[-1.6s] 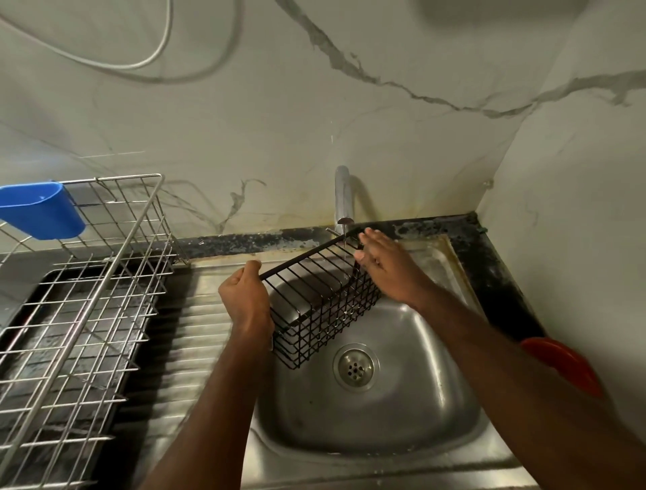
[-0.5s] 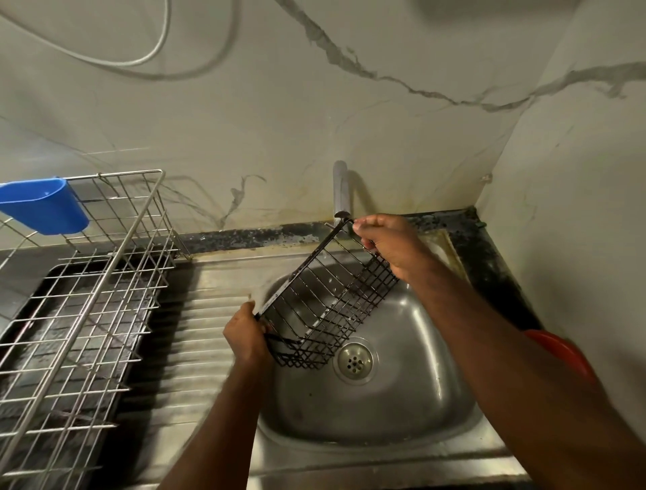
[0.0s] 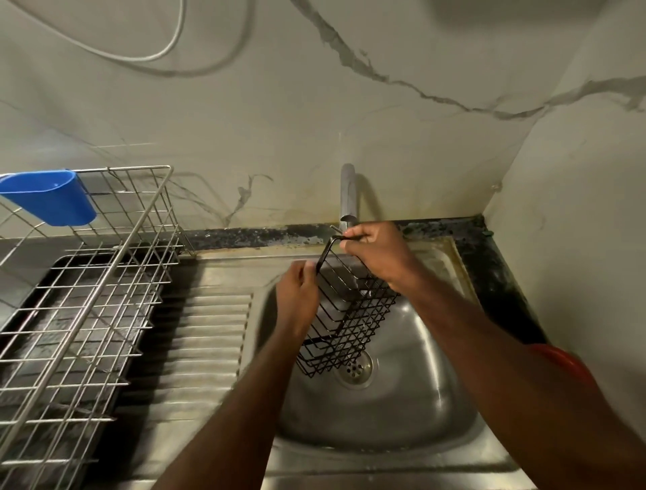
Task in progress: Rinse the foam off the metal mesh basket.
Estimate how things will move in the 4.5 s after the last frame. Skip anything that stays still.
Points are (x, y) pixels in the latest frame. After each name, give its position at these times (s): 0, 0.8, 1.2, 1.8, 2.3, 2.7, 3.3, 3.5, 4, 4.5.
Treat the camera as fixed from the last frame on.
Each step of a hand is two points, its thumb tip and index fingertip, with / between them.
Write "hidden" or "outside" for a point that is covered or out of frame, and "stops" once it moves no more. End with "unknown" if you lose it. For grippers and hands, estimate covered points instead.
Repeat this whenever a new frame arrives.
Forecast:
black wire mesh basket: (341, 306) (351, 297) (336, 305) (331, 299) (334, 300) (350, 305) (359, 311) (349, 312) (362, 310) (348, 296)
left hand: (309, 259)/(319, 268) (311, 248)/(323, 254) (297, 252)/(308, 258) (284, 255)/(295, 256) (282, 252)/(296, 258) (289, 247)/(300, 252) (289, 265)/(304, 272) (277, 272)/(294, 283) (301, 259)/(321, 274) (323, 280)/(319, 286)
right hand: (341, 244)/(345, 232) (339, 255)/(337, 228) (323, 268)/(324, 235) (359, 233)/(353, 227) (367, 228)/(371, 231) (375, 249)/(369, 261) (371, 255)/(371, 271) (355, 259)/(357, 272) (371, 244)/(371, 260) (360, 241)/(359, 249)

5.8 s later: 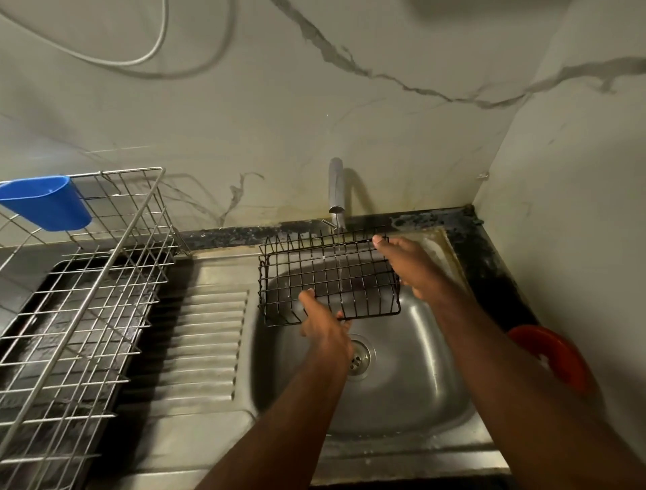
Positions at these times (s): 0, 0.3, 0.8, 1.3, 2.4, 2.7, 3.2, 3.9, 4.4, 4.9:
black wire mesh basket: (329, 278) (309, 281) (301, 281) (287, 280) (286, 273) (287, 270) (301, 270) (296, 269) (295, 267) (304, 268)
left hand: (316, 291)/(319, 303) (296, 297)/(301, 315) (287, 299)/(290, 319) (272, 295)/(279, 311) (272, 286)/(277, 302) (272, 282)/(278, 299) (284, 282)/(290, 300) (281, 282)/(288, 300) (280, 281)/(287, 297) (289, 281)/(295, 299)
right hand: (374, 235)/(379, 242) (370, 232)/(369, 240) (367, 235)/(365, 241) (352, 238)/(349, 239) (349, 233)/(342, 233) (348, 229)/(343, 229) (360, 230)/(355, 233) (357, 229)/(351, 230) (357, 228)/(351, 228) (370, 233)/(364, 232)

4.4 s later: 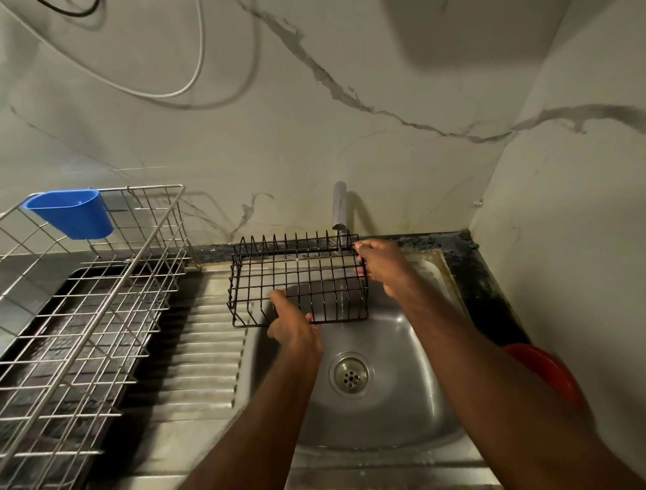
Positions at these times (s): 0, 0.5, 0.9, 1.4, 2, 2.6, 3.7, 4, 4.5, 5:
black wire mesh basket: (299, 280) (307, 281) (312, 281) (307, 279) (308, 276) (317, 280) (318, 277) (322, 278) stops
left hand: (284, 292)/(290, 308) (293, 292)/(297, 311) (299, 292)/(299, 312) (295, 289)/(298, 307) (294, 287)/(300, 305) (301, 289)/(309, 306) (301, 284)/(307, 302) (304, 283)/(310, 304) (305, 282)/(310, 300) (307, 281)/(313, 297)
right hand: (358, 245)/(352, 246) (370, 250)/(364, 249) (374, 250)/(369, 249) (367, 247)/(362, 247) (366, 244)/(361, 243) (378, 253)/(374, 255) (381, 250)/(377, 251) (386, 252)/(382, 252) stops

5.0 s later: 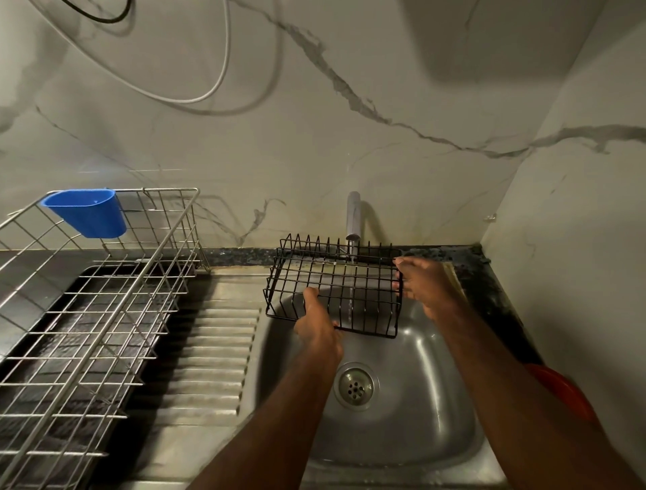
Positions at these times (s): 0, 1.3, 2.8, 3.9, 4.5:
black wire mesh basket: (334, 287) (347, 290) (342, 288) (357, 292) (358, 288)
left hand: (317, 289)/(322, 306) (332, 291)/(319, 318) (327, 292)/(324, 312) (342, 291)/(337, 311) (344, 288)/(338, 307)
right hand: (398, 263)/(395, 261) (411, 272)/(408, 272) (408, 267)/(406, 267) (424, 274)/(422, 275) (425, 272)/(423, 271)

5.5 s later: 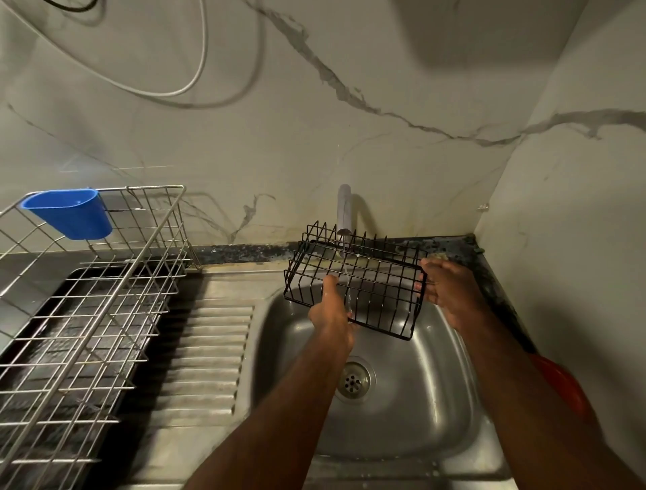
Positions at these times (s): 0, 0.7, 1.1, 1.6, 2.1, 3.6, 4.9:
black wire mesh basket: (354, 281) (363, 284) (354, 281) (348, 278) (345, 276) (343, 274) (339, 274)
left hand: (341, 278)/(335, 299) (348, 279)/(336, 304) (340, 280)/(331, 302) (333, 278)/(328, 300) (330, 277)/(326, 300) (330, 272)/(325, 297) (325, 276)/(322, 298)
right hand: (422, 263)/(420, 263) (433, 270)/(430, 272) (423, 265)/(420, 264) (416, 257)/(413, 258) (410, 254)/(408, 256) (408, 248)/(406, 250) (403, 248)/(402, 252)

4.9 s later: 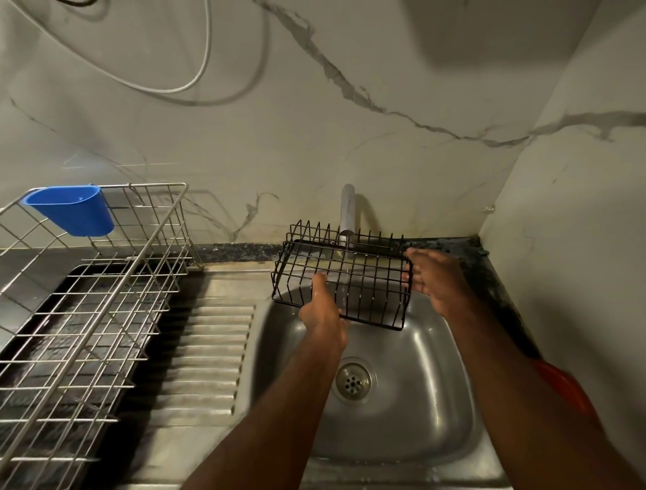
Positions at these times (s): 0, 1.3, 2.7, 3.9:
black wire mesh basket: (342, 275) (330, 274) (315, 273) (338, 289)
left hand: (328, 277)/(324, 298) (315, 276)/(317, 293) (301, 279)/(305, 293) (318, 296)/(319, 307)
right hand: (407, 250)/(406, 253) (393, 247)/(392, 249) (381, 247)/(373, 247) (418, 266)/(418, 263)

